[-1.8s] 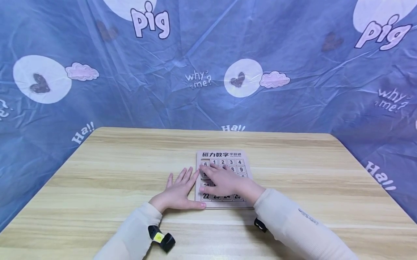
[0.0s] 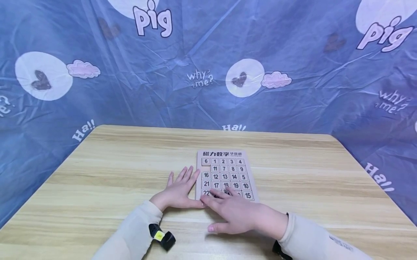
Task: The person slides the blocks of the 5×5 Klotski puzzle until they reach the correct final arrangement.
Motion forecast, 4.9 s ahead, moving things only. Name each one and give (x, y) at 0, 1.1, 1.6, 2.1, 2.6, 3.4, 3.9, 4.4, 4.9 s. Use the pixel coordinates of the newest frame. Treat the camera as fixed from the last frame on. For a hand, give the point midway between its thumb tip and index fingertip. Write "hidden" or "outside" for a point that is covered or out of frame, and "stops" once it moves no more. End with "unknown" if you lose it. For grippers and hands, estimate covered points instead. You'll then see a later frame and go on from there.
number 1 tile: (215, 162) (215, 162) (215, 162) (215, 162) (215, 162) (215, 162) (215, 162) (215, 162) (205, 161)
number 2 tile: (223, 162) (223, 162) (223, 162) (223, 162) (223, 162) (223, 162) (223, 162) (223, 162) (213, 161)
number 3 tile: (232, 162) (232, 162) (232, 162) (232, 162) (232, 162) (232, 162) (232, 162) (232, 162) (222, 161)
number 4 tile: (240, 162) (240, 162) (240, 162) (240, 162) (240, 162) (240, 162) (240, 162) (238, 161) (231, 162)
number 21 tile: hidden (206, 176) (206, 176) (206, 176) (206, 176) (206, 176) (206, 184) stops
number 22 tile: hidden (206, 185) (206, 185) (206, 185) (206, 185) (206, 191) (206, 195) stops

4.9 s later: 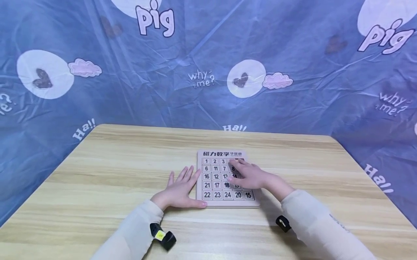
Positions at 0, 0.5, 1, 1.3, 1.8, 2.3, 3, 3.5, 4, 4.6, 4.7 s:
number 9 tile: (243, 169) (243, 169) (241, 166) (240, 162) stops
number 22 tile: (207, 195) (207, 195) (207, 195) (207, 195) (207, 195) (212, 195) (218, 195) stops
number 5 tile: (245, 177) (245, 177) (243, 174) (242, 168) stops
number 10 tile: (247, 186) (247, 186) (246, 182) (245, 176) stops
number 15 tile: (248, 195) (248, 195) (248, 192) (246, 186) stops
number 23 tile: (218, 195) (218, 195) (218, 195) (218, 195) (218, 195) (222, 195) (228, 194) stops
number 24 tile: (228, 195) (228, 195) (228, 195) (228, 195) hidden hidden (238, 194) stops
number 20 tile: (238, 195) (238, 195) (238, 195) (238, 195) (238, 195) (238, 195) (249, 194) stops
right hand: (233, 169) (251, 200) (253, 208) (250, 200) (225, 216) unknown

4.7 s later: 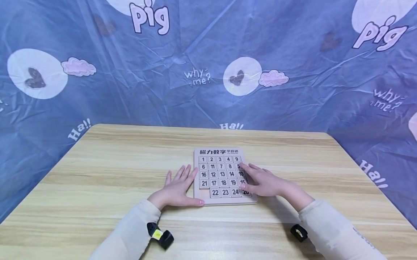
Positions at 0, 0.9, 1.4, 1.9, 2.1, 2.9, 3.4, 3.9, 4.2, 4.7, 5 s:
number 16 tile: (204, 175) (204, 175) (204, 175) (204, 174) (204, 177) (203, 184) stops
number 21 tile: (204, 183) (204, 183) (204, 183) (205, 183) (204, 186) (205, 193) stops
number 5 tile: (238, 166) (238, 166) (238, 166) (238, 166) (238, 166) (238, 166) (230, 166) stops
number 20 tile: (246, 193) (246, 193) (246, 193) (246, 193) (246, 193) (246, 193) (246, 193) (246, 193) (245, 192) (243, 186) (242, 182)
number 11 tile: (212, 167) (212, 167) (212, 167) (212, 167) (212, 166) (212, 166) (204, 166) stops
number 7 tile: (222, 166) (222, 166) (222, 166) (222, 166) (222, 166) (221, 166) (213, 166) stops
number 8 tile: (230, 166) (230, 166) (230, 166) (230, 166) (230, 166) (230, 166) (221, 166) stops

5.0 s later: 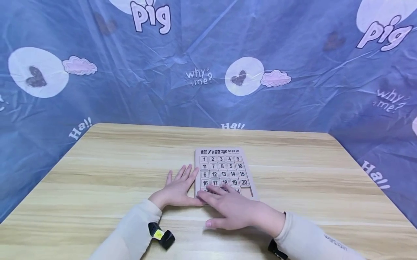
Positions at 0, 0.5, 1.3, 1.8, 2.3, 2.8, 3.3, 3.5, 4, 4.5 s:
number 6 tile: (205, 175) (205, 175) (205, 184) stops
number 16 tile: (205, 183) (205, 183) (205, 183) (205, 183) (205, 183) (205, 183) (205, 183) (205, 183) (205, 183) (207, 194)
number 21 tile: (207, 192) (215, 193) stops
number 5 tile: (231, 166) (231, 166) (231, 166) (231, 166) (230, 166) (222, 166) stops
number 10 tile: (240, 166) (240, 166) (240, 166) (240, 166) (239, 167) (231, 166) stops
number 15 tile: (242, 174) (242, 174) (242, 174) (242, 174) (242, 174) (242, 174) (242, 174) (242, 174) (239, 166) (240, 166)
number 24 tile: (237, 191) (237, 191) (237, 191) (237, 191) (237, 191) (237, 191) (237, 191) (247, 194) (243, 182) (244, 182)
number 20 tile: (244, 182) (244, 182) (244, 182) (244, 182) (244, 182) (244, 182) (244, 182) (244, 182) (241, 174) (242, 173)
number 11 tile: (205, 166) (205, 166) (205, 174) stops
number 7 tile: (214, 166) (214, 166) (214, 166) (214, 166) (213, 167) (204, 167) stops
number 8 tile: (222, 166) (222, 166) (222, 166) (222, 166) (222, 166) (213, 166) stops
right hand: (208, 208) (216, 204) (204, 192) (232, 203) (240, 175) (223, 191) (239, 217) (248, 220) (240, 205) (206, 220)

